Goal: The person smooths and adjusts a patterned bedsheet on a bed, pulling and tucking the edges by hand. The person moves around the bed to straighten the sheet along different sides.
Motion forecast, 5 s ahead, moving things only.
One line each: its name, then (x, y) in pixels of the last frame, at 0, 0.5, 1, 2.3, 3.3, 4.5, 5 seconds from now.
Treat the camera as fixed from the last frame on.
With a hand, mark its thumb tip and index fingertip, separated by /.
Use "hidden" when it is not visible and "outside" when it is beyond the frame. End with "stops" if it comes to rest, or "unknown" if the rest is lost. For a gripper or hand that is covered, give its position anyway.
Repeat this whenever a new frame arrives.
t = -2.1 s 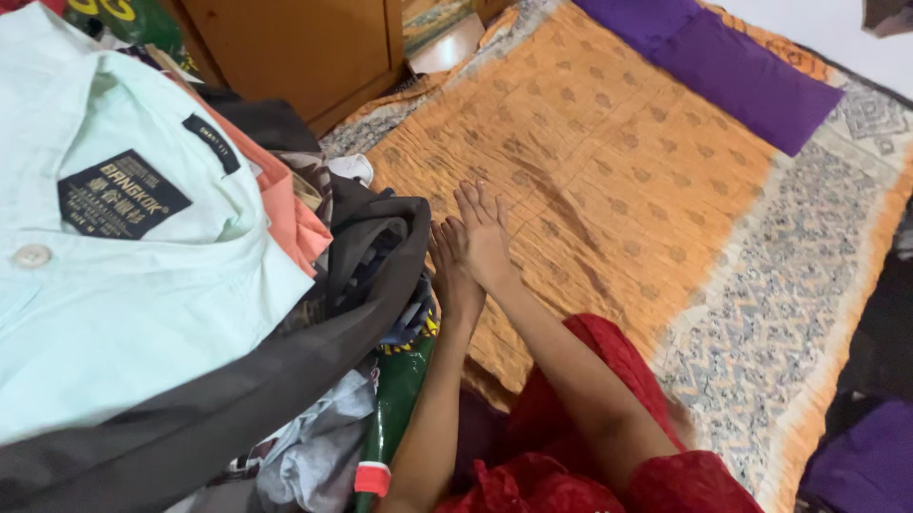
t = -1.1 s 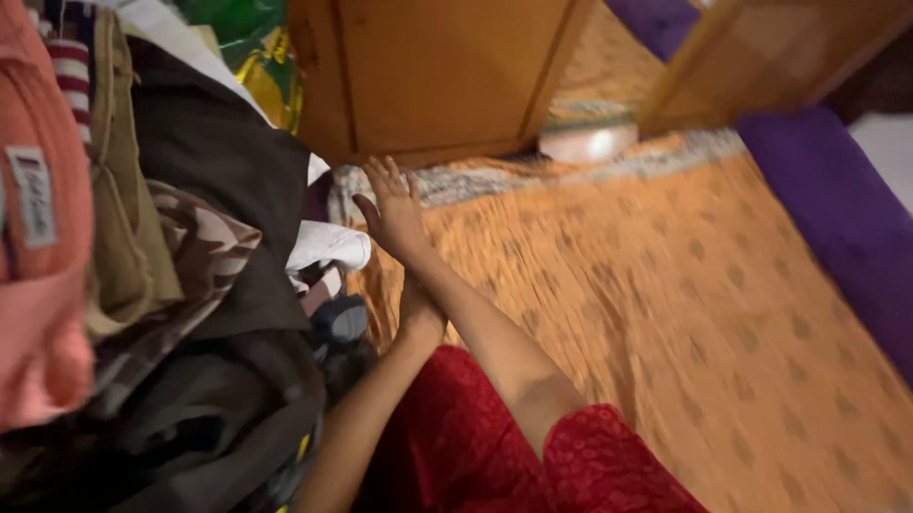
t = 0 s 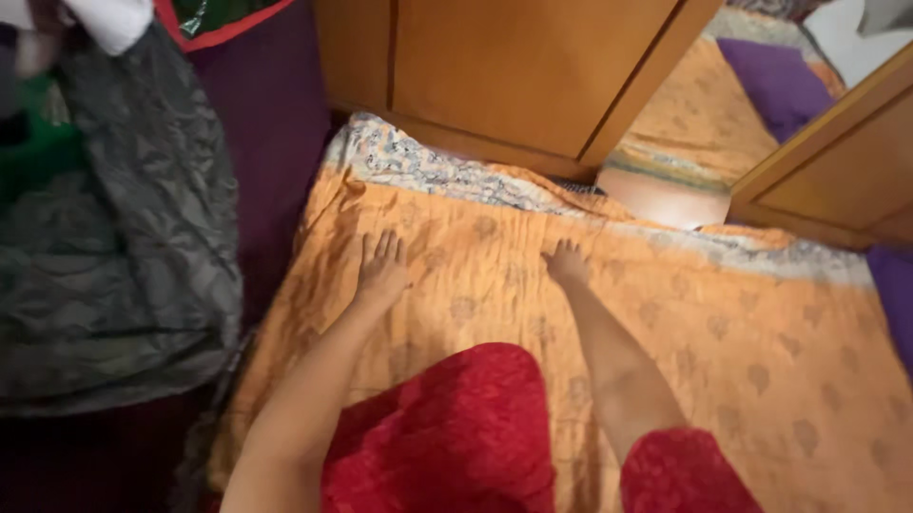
orange patterned bedsheet: (628, 342) (628, 342) (538, 334) (517, 326) (475, 302) (500, 308) (499, 306)
left hand: (406, 282)/(397, 237) (455, 320)/(446, 276) (452, 285)/(448, 269) (455, 283)/(458, 263) (460, 264)/(456, 248) (464, 261)/(461, 247) (466, 263)/(464, 246)
right hand: (540, 250)/(560, 236) (537, 247)/(553, 231) (546, 222)/(560, 215) (483, 205)/(487, 187) (443, 180)/(454, 163) (469, 196)/(473, 184) (441, 210)/(450, 206)

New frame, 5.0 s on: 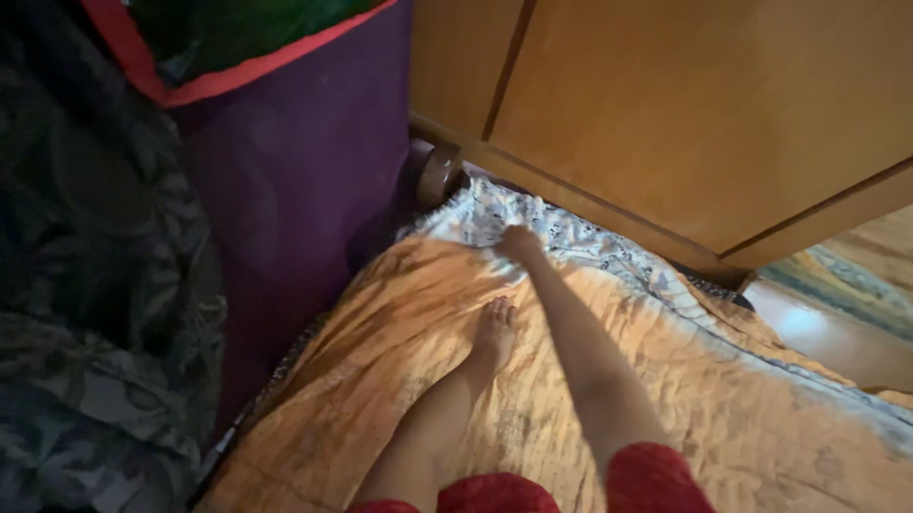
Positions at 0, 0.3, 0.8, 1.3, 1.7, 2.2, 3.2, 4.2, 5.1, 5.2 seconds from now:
orange patterned bedsheet: (542, 378) (549, 386) (563, 397) (541, 387) (572, 404) (584, 399) (594, 405) (562, 406) (591, 406) (578, 409)
left hand: (514, 320)/(514, 298) (515, 326)/(516, 302) (513, 373)/(526, 335) (380, 249)/(367, 227) (477, 288)/(484, 265) (468, 255)/(478, 236) (534, 329)/(525, 297) (533, 335)/(527, 301) (535, 338)/(526, 306) (544, 337)/(538, 303)
right hand: (494, 247)/(504, 242) (502, 191)/(507, 188) (465, 284)/(468, 249) (512, 304)/(527, 275) (523, 299)/(531, 276) (523, 297)/(531, 273) (560, 292)/(565, 268) (602, 261)/(612, 252) (723, 267)/(748, 249) (697, 299)/(728, 267)

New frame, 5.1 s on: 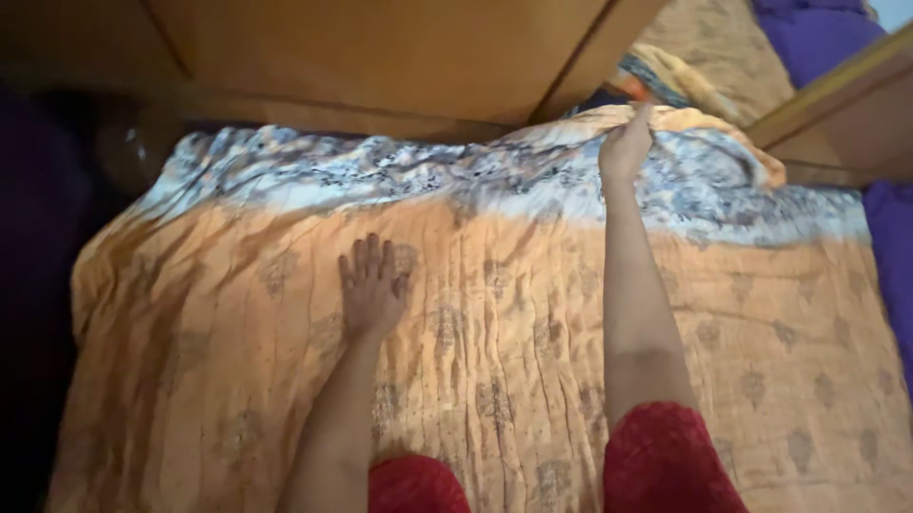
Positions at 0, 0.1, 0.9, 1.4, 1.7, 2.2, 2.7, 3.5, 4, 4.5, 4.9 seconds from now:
orange patterned bedsheet: (492, 321) (487, 323) (454, 346) (413, 344) (405, 354) (436, 395) (481, 406) (517, 451) (516, 445) (491, 389) (462, 375)
left hand: (404, 277)/(387, 243) (414, 274)/(399, 237) (304, 275)/(287, 235) (246, 367)/(232, 328) (246, 361)/(230, 328) (166, 413)/(142, 379) (188, 441)/(139, 399) outside/(479, 499) (475, 446)/(467, 398) (460, 385)/(462, 351) (465, 331)/(442, 305)
right hand: (606, 137)/(630, 110) (587, 179)/(614, 134) (365, 260)/(365, 223) (377, 250)/(380, 217) (371, 262)/(383, 226) (180, 397)/(170, 348) (252, 359)/(261, 314) (551, 481)/(572, 442) (570, 471)/(604, 445) (513, 381)/(539, 359) (520, 378)/(547, 360)

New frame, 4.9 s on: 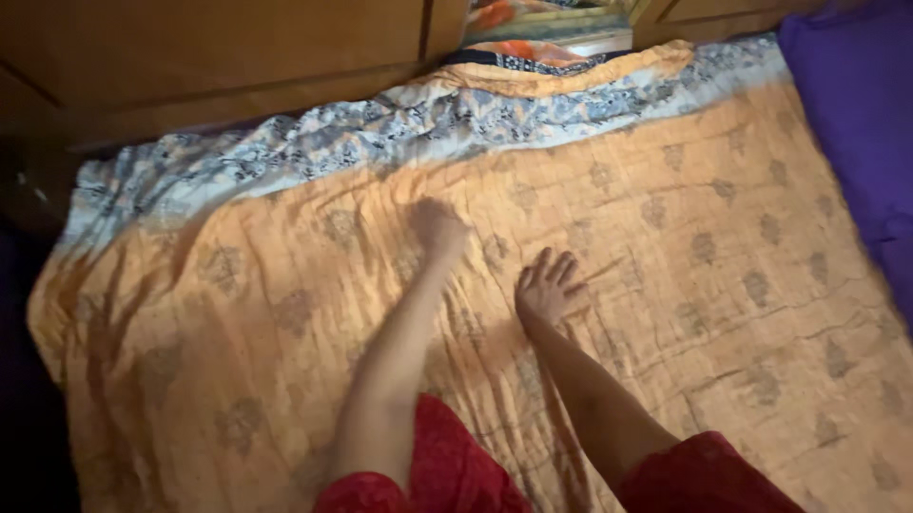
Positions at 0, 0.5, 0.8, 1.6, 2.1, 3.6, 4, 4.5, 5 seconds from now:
orange patterned bedsheet: (471, 285) (460, 287) (456, 289) (447, 297) (450, 283) outside outside outside outside
left hand: (469, 226)/(443, 209) (340, 206)/(330, 181) (441, 259)/(441, 220) (356, 229)/(335, 199) (285, 238)/(274, 208) outside outside outside outside
right hand: (526, 267)/(550, 248) (522, 273)/(544, 251) (518, 271)/(540, 249) (517, 266)/(540, 245) (515, 263)/(537, 242) outside outside outside outside

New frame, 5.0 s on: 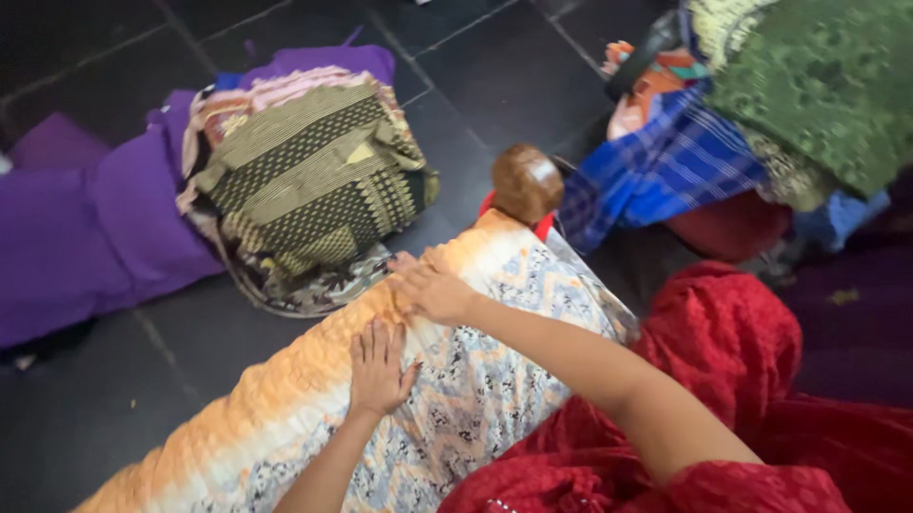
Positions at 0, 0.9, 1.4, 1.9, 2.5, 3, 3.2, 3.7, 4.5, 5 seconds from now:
orange patterned bedsheet: (414, 392) (283, 483) (292, 490) (305, 479) (296, 480) (298, 458) (295, 464) (300, 458) (287, 442) (268, 480)
left hand: (415, 364)/(396, 323) (365, 322)/(348, 295) (306, 391)/(270, 379) (347, 347)/(315, 327) (387, 295)/(381, 306) (394, 298)/(383, 297) (434, 288)/(421, 276) (428, 278)/(418, 288) (441, 240)/(429, 252) (438, 263)/(424, 266)
right hand: (409, 313)/(392, 277) (400, 349)/(387, 314) (403, 292)/(409, 258) (386, 284)/(410, 284) (400, 286)/(418, 285) (424, 293)/(435, 286) (441, 275)/(445, 270) (438, 269)/(449, 271) (446, 285)/(456, 247) (453, 298)/(463, 262)

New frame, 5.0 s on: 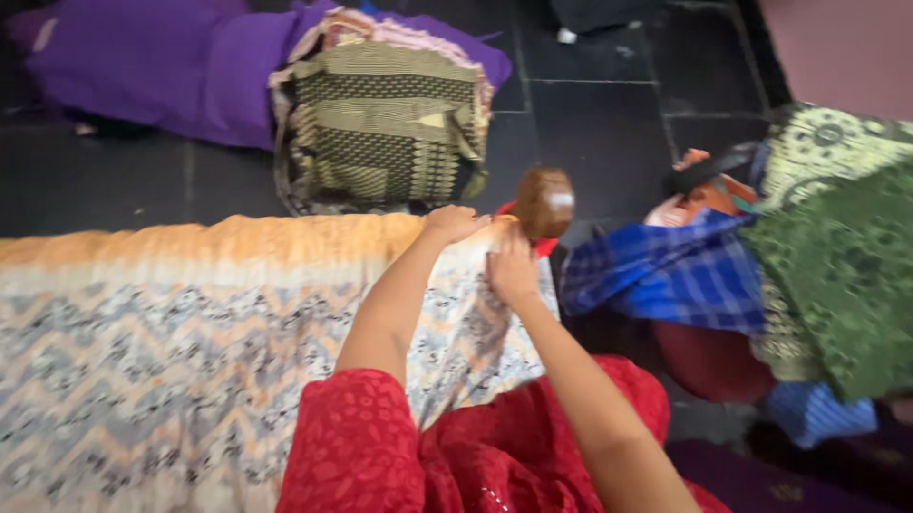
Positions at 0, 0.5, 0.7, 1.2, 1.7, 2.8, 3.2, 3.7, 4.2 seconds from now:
orange patterned bedsheet: (257, 363) (236, 379) (231, 396) (224, 377) (222, 373) (223, 396) (225, 400) (210, 397) (229, 374)
left hand: (487, 219)/(470, 220) (361, 243)/(346, 234) (356, 257)/(342, 258) (357, 238)/(343, 252) (312, 244)/(298, 251) (312, 244)/(296, 248) (370, 244)/(356, 258) (378, 241)/(366, 237) (396, 227)/(390, 213)
right hand: (489, 257)/(511, 227) (399, 265)/(404, 239) (375, 260)/(389, 243) (380, 239)/(404, 243) (383, 244)/(406, 246) (387, 246)/(408, 247) (385, 244)/(404, 245) (421, 221)/(450, 231) (420, 219)/(435, 229)

